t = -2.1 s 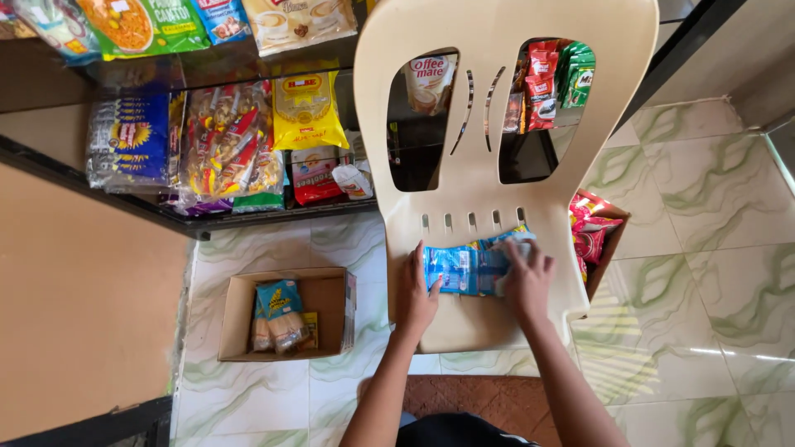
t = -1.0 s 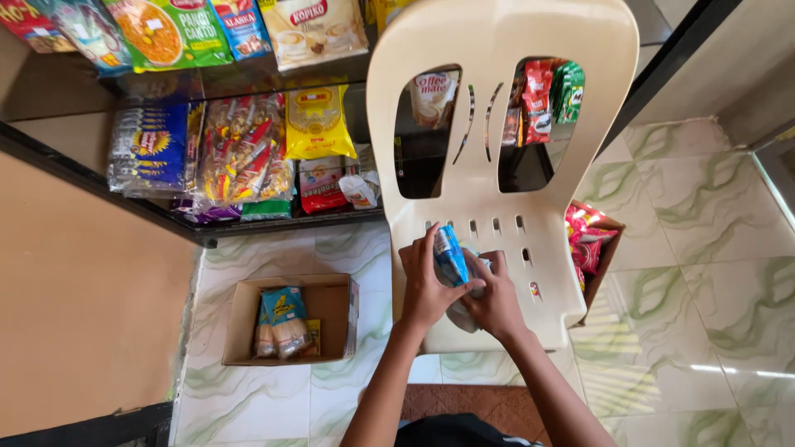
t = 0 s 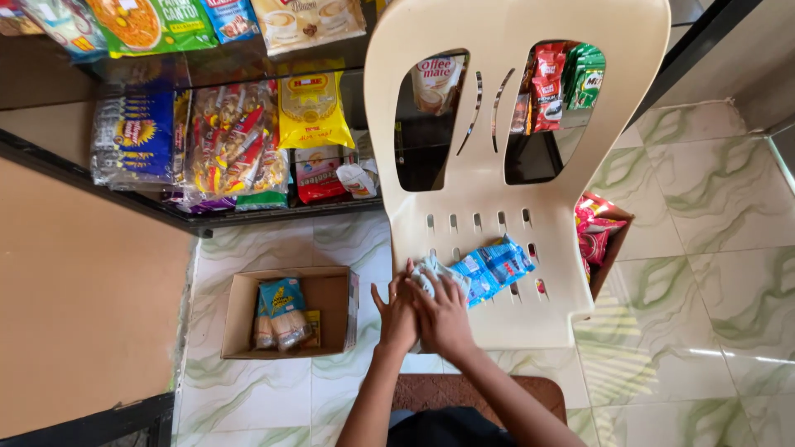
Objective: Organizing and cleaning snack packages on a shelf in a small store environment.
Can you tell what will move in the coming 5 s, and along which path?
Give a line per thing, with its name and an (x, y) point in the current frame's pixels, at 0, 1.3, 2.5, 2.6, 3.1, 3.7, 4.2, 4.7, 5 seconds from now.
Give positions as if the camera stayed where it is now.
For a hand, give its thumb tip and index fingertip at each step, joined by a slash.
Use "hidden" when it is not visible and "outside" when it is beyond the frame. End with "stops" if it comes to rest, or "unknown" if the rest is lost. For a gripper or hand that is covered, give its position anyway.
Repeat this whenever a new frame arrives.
blue Bear Brand milk sachet strip: (482, 273) (471, 282) (467, 289) (463, 282) (450, 287) (474, 210) (496, 243) (498, 252) (392, 204)
light blue cleaning cloth: (435, 278) (404, 312) (562, 278) stops
left hand: (429, 305)/(425, 268) (404, 319)/(392, 292) (490, 229)/(477, 191) (490, 214)/(478, 182) (442, 246)/(408, 206) (483, 197)/(475, 168) (507, 234)/(495, 212) (503, 240)/(483, 216) (402, 201)/(376, 173)
right hand: (419, 311)/(414, 279) (425, 320)/(406, 298) (465, 296)/(463, 276) (461, 291)/(461, 274) (494, 249)/(480, 244) (471, 265)/(467, 255) (550, 248)/(520, 227) (521, 263)/(531, 224) (432, 245)/(442, 193)

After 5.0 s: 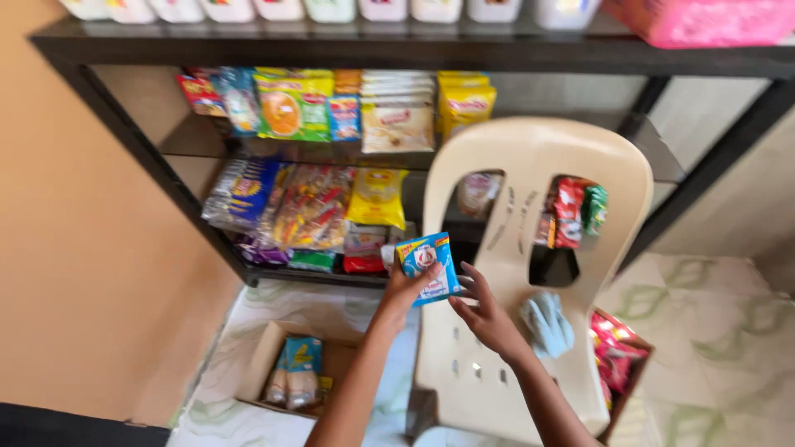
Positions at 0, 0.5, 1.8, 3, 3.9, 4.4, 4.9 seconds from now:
blue Bear Brand milk sachet strip: (427, 267) (343, 160) (341, 160) (326, 147) (315, 141) (313, 139) (320, 160)
blue and red Alaska sachet bunch: (344, 118) (344, 118) (349, 140) (305, 163) (312, 167) (317, 163) (327, 174)
left hand: (435, 262)/(419, 246) (376, 175)/(334, 134) (368, 156)/(342, 137) (321, 172)/(308, 157) (328, 178)/(308, 160) (331, 174)/(301, 159) (338, 180)/(313, 160)
right hand: (453, 300)/(464, 266) (374, 217)/(383, 186) (364, 185)/(388, 166) (350, 167)/(375, 144) (351, 159)/(365, 133) (364, 178)/(354, 160) (372, 188)/(371, 166)

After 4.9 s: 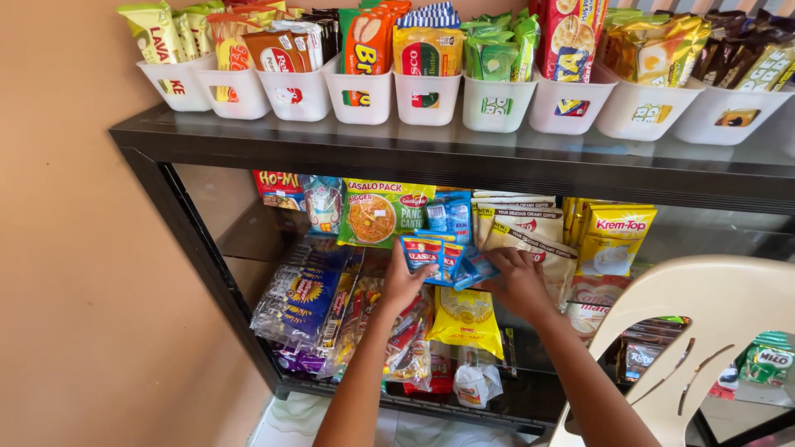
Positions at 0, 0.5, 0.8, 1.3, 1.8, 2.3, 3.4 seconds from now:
blue Bear Brand milk sachet strip: (465, 255) (458, 231) (460, 214) stops
blue and red Alaska sachet bunch: (431, 258) (434, 266) (440, 249) (449, 245) stops
cream Kopiko coffee packets: (537, 258) (537, 258) (537, 258) (539, 261) (536, 249) (523, 241) (534, 221)
left hand: (438, 265)/(404, 233) (439, 273)/(410, 240) (446, 261)/(416, 227) (462, 270)/(421, 223) (466, 275)/(412, 224) (460, 282)/(455, 255) (481, 301)/(479, 285)
right hand: (485, 283)/(487, 255) (473, 265)/(470, 254) (468, 277)/(468, 260) (474, 267)/(472, 255) (491, 263)/(484, 251) (501, 290)/(502, 224) (511, 275)/(502, 255)

